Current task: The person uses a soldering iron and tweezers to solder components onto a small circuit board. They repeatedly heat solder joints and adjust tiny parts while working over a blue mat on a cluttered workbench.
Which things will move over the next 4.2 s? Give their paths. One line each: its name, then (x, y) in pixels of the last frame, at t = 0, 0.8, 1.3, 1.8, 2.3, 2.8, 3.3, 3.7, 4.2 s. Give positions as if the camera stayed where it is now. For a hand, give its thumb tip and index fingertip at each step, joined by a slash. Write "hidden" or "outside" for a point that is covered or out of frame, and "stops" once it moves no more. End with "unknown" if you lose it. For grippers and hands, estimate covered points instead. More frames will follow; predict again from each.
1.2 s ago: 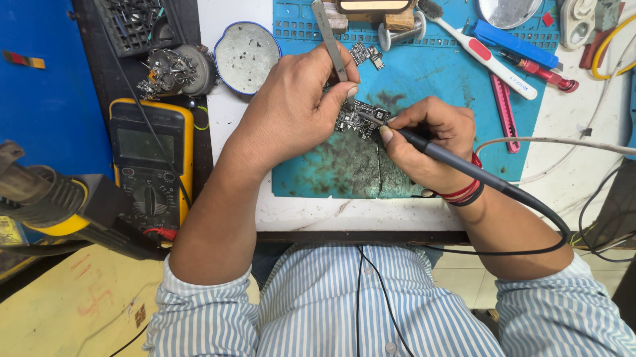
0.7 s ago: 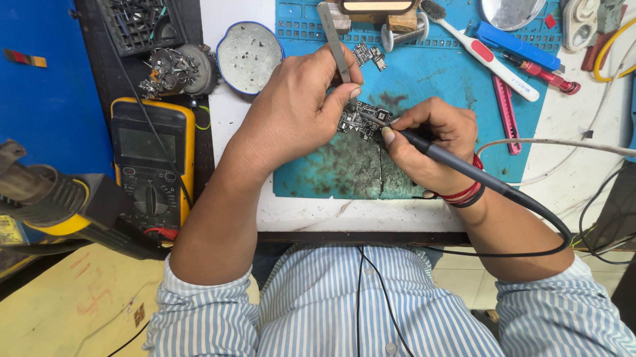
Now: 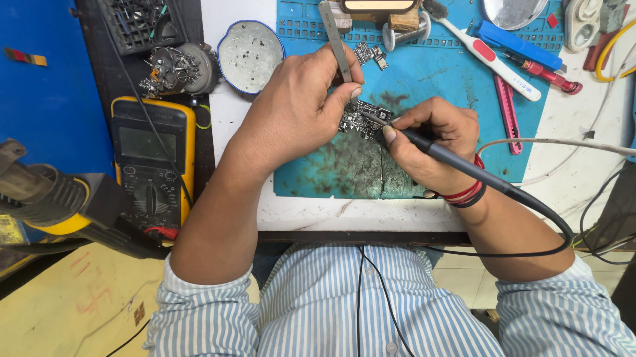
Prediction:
dark grey soldering iron: (436, 151) (436, 151) (450, 146) (411, 147) (448, 154) (457, 148) (437, 161) stops
metal tweezers: (339, 54) (338, 53) (339, 54) (344, 65) (342, 62) (343, 64) (344, 86) (346, 84) (345, 80)
left hand: (356, 87)/(354, 78) (355, 86)/(353, 78) (355, 87)/(353, 77) (358, 99)/(354, 85) (356, 98)/(354, 85) (356, 101)/(353, 86) (354, 116)/(354, 107) stops
right hand: (390, 131)/(403, 128) (391, 130)/(404, 128) (402, 112)/(410, 99) (382, 127)/(392, 99) (422, 131)/(419, 122) (415, 123)/(426, 111) (399, 138)/(408, 140) stops

